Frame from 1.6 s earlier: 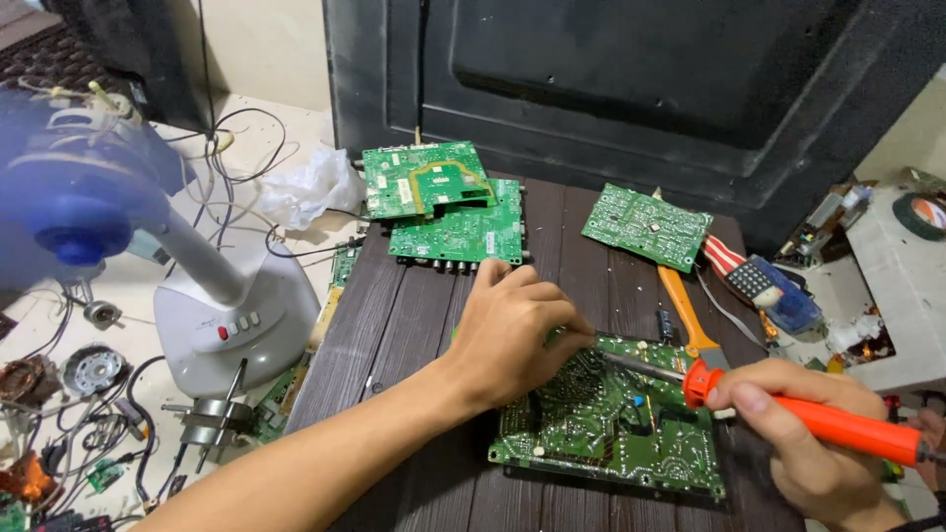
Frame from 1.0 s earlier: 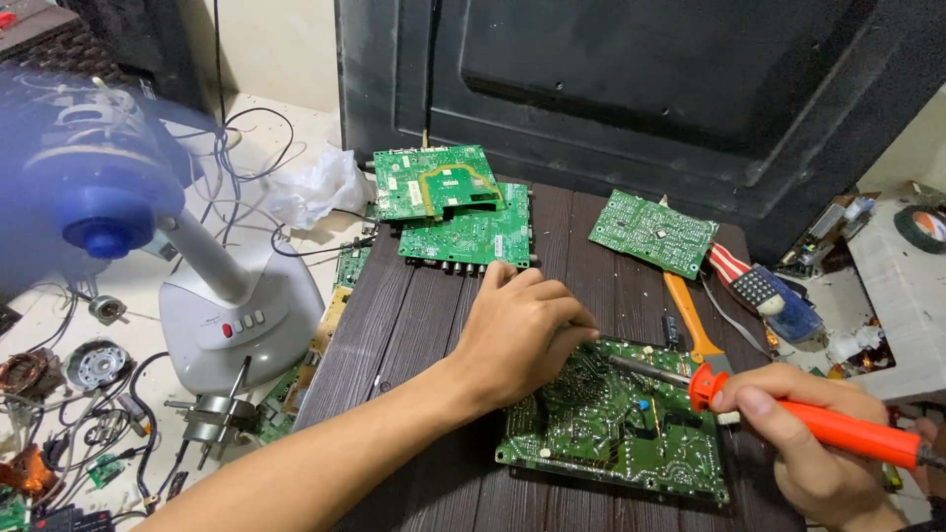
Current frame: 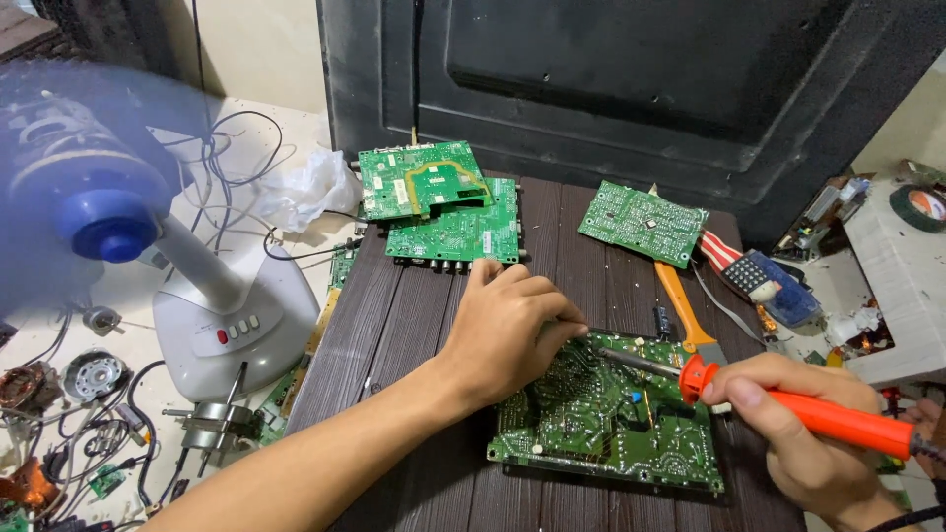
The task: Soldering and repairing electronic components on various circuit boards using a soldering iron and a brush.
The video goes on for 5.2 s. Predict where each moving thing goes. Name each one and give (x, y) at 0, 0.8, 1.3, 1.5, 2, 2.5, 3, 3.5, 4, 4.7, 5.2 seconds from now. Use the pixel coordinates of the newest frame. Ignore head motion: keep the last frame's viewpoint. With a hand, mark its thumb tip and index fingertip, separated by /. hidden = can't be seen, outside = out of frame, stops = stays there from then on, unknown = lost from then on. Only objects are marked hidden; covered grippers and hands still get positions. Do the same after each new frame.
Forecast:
orange-handled soldering iron: (766, 400) (806, 398) (805, 408) (802, 407) (790, 408) (796, 407) (777, 427) (794, 439) (750, 446) (722, 450) (726, 451)
large dark green circuit board: (608, 408) (608, 408) (608, 408) (608, 408) (608, 408) (623, 413) (652, 438) stops
green solder wire spool: hidden hidden hidden (492, 361) (485, 350) (492, 354) (498, 370) (505, 358) (508, 378) stops
left hand: (587, 331)/(580, 325) (581, 325)/(567, 319) (568, 341)/(561, 335) (553, 323)/(546, 321) (527, 315)/(515, 313) (532, 329)/(526, 330) (554, 356)/(548, 353) (549, 367)/(543, 363) (554, 374)/(547, 370) stops
right hand: (738, 379)/(711, 401) (786, 376)/(746, 389) (780, 385)/(738, 405) (777, 386)/(735, 405) (765, 386)/(725, 407) (771, 384)/(732, 404) (747, 402)/(714, 421) (762, 417)/(727, 434) (722, 435)/(687, 443) (694, 438)/(664, 452) (696, 437)/(670, 454)

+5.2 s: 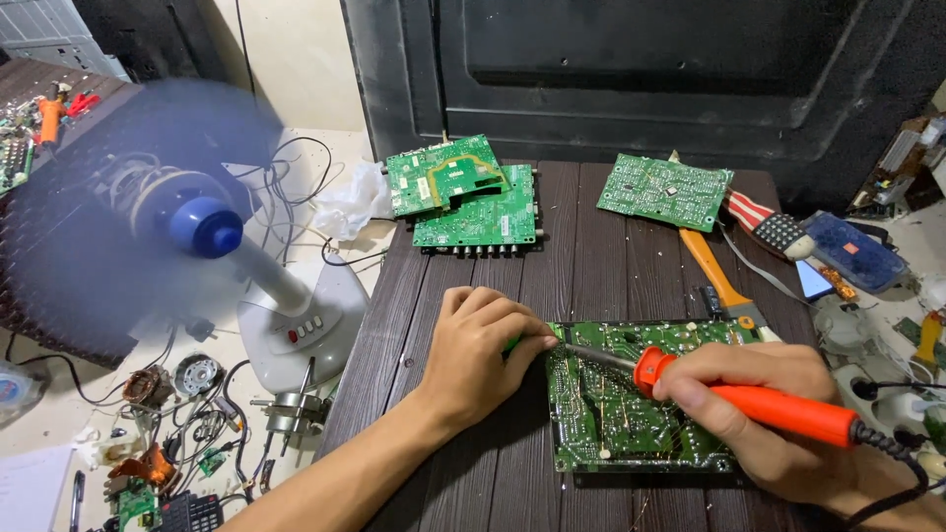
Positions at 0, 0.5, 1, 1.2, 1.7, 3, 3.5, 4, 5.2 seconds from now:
green solder wire spool: (510, 344) (509, 347) hidden hidden hidden hidden hidden (497, 329) (508, 337)
left hand: (557, 339)/(546, 336) (558, 338)/(547, 337) (559, 342)/(553, 340) (560, 341)/(553, 341) (559, 339)/(552, 342) (560, 346)/(557, 342) (561, 346)/(555, 343) (533, 316)/(533, 316) (542, 333)/(536, 321)

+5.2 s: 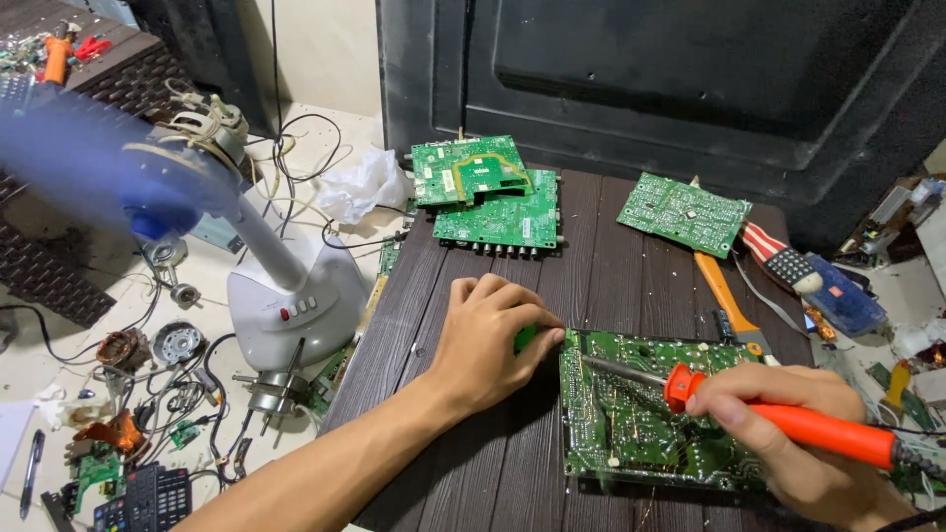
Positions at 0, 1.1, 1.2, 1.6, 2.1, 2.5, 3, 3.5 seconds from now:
orange-handled soldering iron: (743, 411) (739, 408) (741, 407) (744, 407) (760, 401) (887, 376) outside (945, 398)
left hand: (563, 336)/(556, 324) (556, 324)/(553, 313) (555, 323)/(553, 312) (555, 321)/(553, 311) (553, 321)/(551, 309) (577, 400)/(606, 333) (192, 214)/(234, 221) (260, 274)/(340, 305)
right hand: (719, 398)/(697, 414) (723, 392)/(697, 409) (726, 392)/(699, 406) (730, 391)/(705, 405) (748, 387)/(721, 397) (886, 362)/(840, 366) outside (889, 389)/(867, 368)

